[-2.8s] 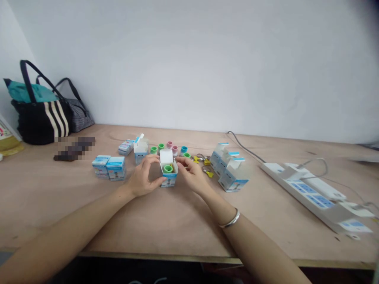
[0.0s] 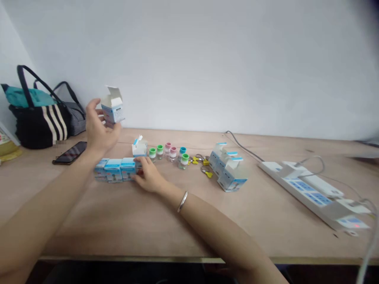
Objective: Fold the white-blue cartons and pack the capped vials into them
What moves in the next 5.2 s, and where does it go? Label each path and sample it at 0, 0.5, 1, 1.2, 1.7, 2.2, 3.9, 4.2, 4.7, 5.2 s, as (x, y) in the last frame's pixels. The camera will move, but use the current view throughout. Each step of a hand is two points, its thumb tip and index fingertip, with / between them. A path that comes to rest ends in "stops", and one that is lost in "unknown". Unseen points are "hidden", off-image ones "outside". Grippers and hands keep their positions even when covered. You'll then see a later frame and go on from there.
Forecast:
white-blue carton: hidden (159, 171) (164, 176) (164, 176) stops
pink-capped vial: (173, 153) (173, 153) (173, 153) (173, 153) (173, 153) (173, 152) (162, 172) (162, 172) (162, 172) hidden
key ring with yellow tag: (207, 172) (207, 172) (207, 172) (207, 172) (207, 172) (207, 172) hidden (172, 162) hidden hidden
right hand: (135, 176)/(133, 162) (178, 161)/(175, 156) (169, 169)/(168, 165) (172, 169)/(169, 165) (172, 162)/(173, 159) (176, 149)/(175, 150) unknown

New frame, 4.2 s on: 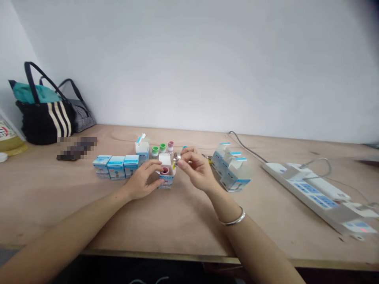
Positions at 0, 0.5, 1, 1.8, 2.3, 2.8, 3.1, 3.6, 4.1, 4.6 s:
white-blue carton: (166, 177) (166, 176) (166, 176) (165, 176) (165, 176) (163, 177) (156, 170) (144, 161) (143, 158) (143, 158)
white-blue carton: (143, 151) (143, 151) (143, 151) (143, 151) (143, 151) (140, 145) (169, 138) (173, 161) (173, 162) (169, 171)
left hand: (161, 179)/(164, 171) (161, 180)/(161, 167) (162, 179)/(163, 170) (161, 177)/(165, 171) (163, 179)/(163, 175) (161, 178)/(167, 170) (155, 172)/(162, 166) (142, 162)/(148, 158) (160, 174)/(168, 164) (165, 177)/(170, 166)
right hand: (180, 160)/(181, 165) (175, 161)/(179, 164) (170, 168)/(168, 162) (169, 174)/(169, 173) (165, 155)/(164, 156) (144, 147)/(145, 147) (173, 141)/(172, 141) (175, 162)/(176, 165) (179, 157)/(179, 155) (177, 168)/(176, 168)

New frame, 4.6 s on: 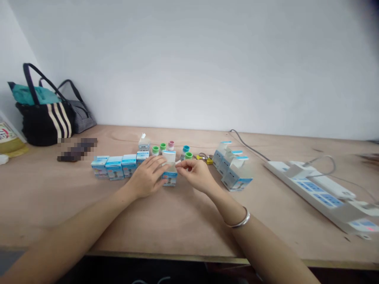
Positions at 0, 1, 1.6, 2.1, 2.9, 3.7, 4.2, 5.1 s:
white-blue carton: (169, 171) (171, 175) (171, 177) (171, 177) (171, 177) (171, 177) (172, 176) (169, 180)
green-capped vial: (188, 157) (193, 148) (170, 171) (170, 171) (170, 171) (170, 171) hidden hidden
key ring with yellow tag: hidden hidden hidden (191, 161) (173, 163) hidden hidden hidden
left hand: (166, 178)/(171, 166) (166, 178)/(166, 172) (166, 178)/(169, 166) (166, 178)/(168, 171) (167, 180)/(170, 172) (166, 178)/(162, 160) (166, 179)/(169, 171) (165, 181)/(170, 167)
right hand: (178, 168)/(176, 168) (190, 152)/(195, 141) (178, 162)/(177, 160) (186, 163)/(189, 164) (179, 163)/(181, 165) (182, 159)/(183, 160) (173, 169)/(172, 159) (174, 177)/(172, 169)

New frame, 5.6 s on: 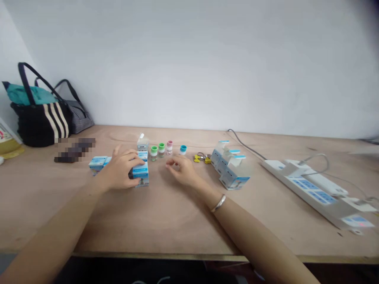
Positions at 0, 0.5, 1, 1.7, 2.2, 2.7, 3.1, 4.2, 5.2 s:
white-blue carton: (140, 175) (139, 173) (139, 163) (138, 158) stops
white-blue carton: (143, 144) (143, 143) (172, 151) (165, 163) (167, 170) (165, 171) (166, 173) stops
pink-capped vial: (169, 148) (169, 148) (169, 148) (169, 148) (169, 148) (169, 148) (170, 146) (169, 162) (166, 168)
left hand: (138, 176)/(144, 166) (135, 177)/(142, 164) (135, 168)/(140, 159) (160, 173)/(165, 158) (162, 177)/(167, 168) (162, 177)/(160, 170) (163, 179)/(160, 172) (163, 179)/(159, 170) (161, 176)/(159, 168)
right hand: (168, 164)/(168, 165) (143, 141)/(144, 140) (175, 148)/(175, 150) (169, 158)/(173, 149) (175, 161)/(174, 156) (175, 155)/(175, 153) (170, 146)/(167, 144) (167, 166)/(167, 161) (197, 151)/(195, 150)

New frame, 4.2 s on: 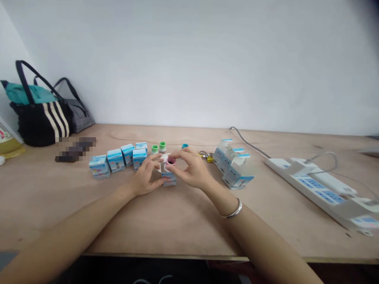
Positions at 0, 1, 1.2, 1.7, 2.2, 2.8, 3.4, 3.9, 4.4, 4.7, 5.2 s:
white-blue carton: (169, 174) (169, 174) (169, 174) (169, 174) (169, 174) (169, 175) (169, 174) (168, 175) (168, 175) (167, 175) (144, 178)
key ring with yellow tag: (202, 154) (202, 154) (199, 156) (192, 170) (185, 169) stops
key ring with yellow tag: hidden hidden hidden hidden (177, 150) (173, 167) hidden hidden hidden hidden hidden
left hand: (165, 178)/(160, 170) (162, 176)/(160, 167) (162, 176)/(161, 167) (163, 176)/(165, 167) (163, 175)/(168, 165) (163, 176)/(167, 165) (163, 176)/(168, 167) (162, 173)/(161, 169) (163, 172)/(163, 163) (164, 174)/(166, 167) (145, 177)/(150, 167)
right hand: (168, 165)/(168, 160) (199, 149)/(197, 149) (198, 157)/(199, 158) (186, 165)/(196, 170) (178, 157)/(180, 157) (175, 162)/(177, 166) (172, 164)/(172, 154) (171, 168)/(171, 166) (171, 169)/(170, 170) (168, 176)/(169, 177) (182, 158)/(185, 162)

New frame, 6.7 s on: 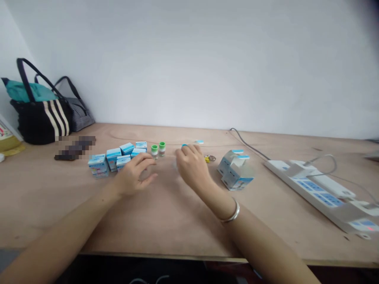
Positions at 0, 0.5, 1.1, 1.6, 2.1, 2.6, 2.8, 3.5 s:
white-blue carton: (191, 156) (161, 168) (169, 174) (168, 176) stops
blue-capped vial: (184, 146) (184, 146) (187, 141) (174, 155) (167, 170) stops
key ring with yellow tag: (184, 169) (184, 169) (184, 169) (184, 168) (183, 167) (183, 167) (182, 155) (168, 162)
left hand: (153, 173)/(156, 164) (165, 177)/(159, 163) (166, 178)/(162, 163) (166, 179)/(163, 162) (165, 179)/(162, 162) (165, 181)/(162, 162) (165, 180)/(162, 162) (164, 179)/(167, 169)
right hand: (179, 154)/(176, 156) (168, 160)/(165, 154) (189, 143)/(191, 142) (177, 158)/(178, 155) (173, 162)/(171, 162) (181, 167)/(186, 172) (181, 153)/(182, 159) (172, 168)/(174, 167)

